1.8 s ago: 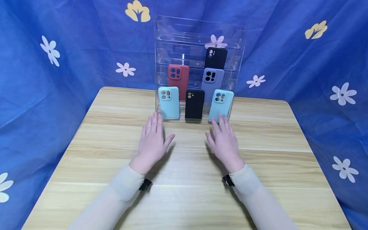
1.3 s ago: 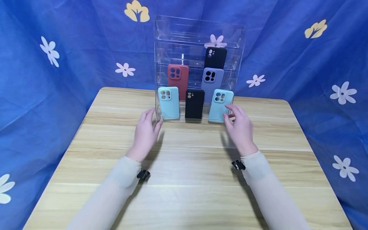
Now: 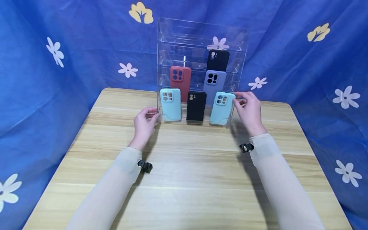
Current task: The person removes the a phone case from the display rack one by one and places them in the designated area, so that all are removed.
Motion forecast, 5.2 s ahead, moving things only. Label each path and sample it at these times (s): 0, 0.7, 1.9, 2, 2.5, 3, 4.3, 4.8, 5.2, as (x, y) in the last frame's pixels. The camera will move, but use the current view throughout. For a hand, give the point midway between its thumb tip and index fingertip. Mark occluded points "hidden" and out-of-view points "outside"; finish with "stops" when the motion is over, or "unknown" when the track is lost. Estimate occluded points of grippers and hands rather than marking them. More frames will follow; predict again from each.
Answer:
light blue phone case: (223, 108) (222, 108) (211, 107) (207, 110) (187, 130) (178, 137) (173, 148) stops
right hand: (225, 95) (225, 96) (213, 96) (209, 99) (187, 116) (178, 121) (172, 130) stops

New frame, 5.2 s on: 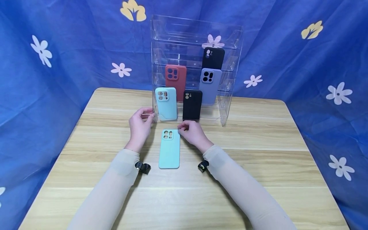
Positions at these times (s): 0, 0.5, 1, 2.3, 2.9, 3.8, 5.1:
black phone case: (192, 105) (192, 105) (192, 105) (193, 104) (195, 105) (192, 118) (193, 146)
right hand: (168, 129) (172, 113) (188, 94) (193, 95) (195, 95) (193, 104) (191, 129)

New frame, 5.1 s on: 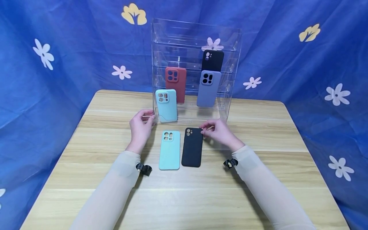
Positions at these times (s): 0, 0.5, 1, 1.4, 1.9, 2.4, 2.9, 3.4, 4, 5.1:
light blue phone case: (167, 105) (167, 105) (167, 105) (167, 105) (167, 105) (167, 105) (167, 105) (166, 106) (167, 106) (191, 109)
right hand: (191, 131) (188, 134) (188, 135) (187, 132) (180, 115) (169, 97) (165, 91) (163, 93) (165, 95) (191, 97)

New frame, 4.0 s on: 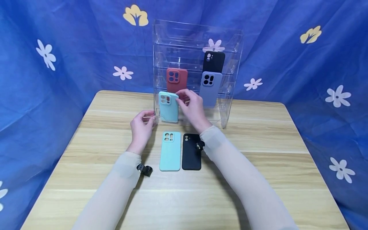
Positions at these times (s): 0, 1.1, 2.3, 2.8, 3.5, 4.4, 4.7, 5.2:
light blue phone case: (168, 107) (192, 110) (214, 144) (213, 148) stops
right hand: (166, 96) (192, 98) (214, 126) (212, 131) (209, 133) (207, 130) (206, 121) (208, 97)

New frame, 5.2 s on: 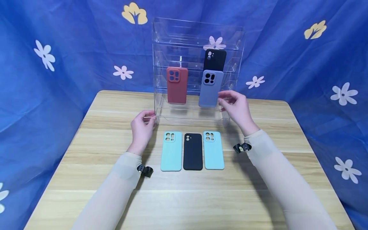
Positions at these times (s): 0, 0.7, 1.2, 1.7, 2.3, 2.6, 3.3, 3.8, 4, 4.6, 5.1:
lavender phone case: (211, 88) (211, 88) (211, 89) (212, 90) (219, 87) (224, 92) (234, 129) (237, 144) (237, 148) (236, 150) (236, 157)
right hand: (209, 96) (214, 75) (214, 74) (215, 78) (223, 76) (231, 79) (235, 110) (235, 126) (233, 130) (230, 133) (223, 128)

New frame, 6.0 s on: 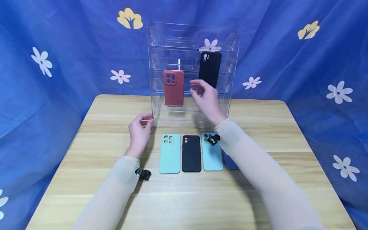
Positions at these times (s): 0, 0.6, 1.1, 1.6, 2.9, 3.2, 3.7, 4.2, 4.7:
red phone case: (174, 88) (174, 89) (176, 90) (190, 89) (251, 132) (253, 142) (250, 148) stops
right hand: (180, 85) (171, 74) (175, 77) (192, 76) (253, 115) (252, 124) (246, 131) (246, 133) (235, 109)

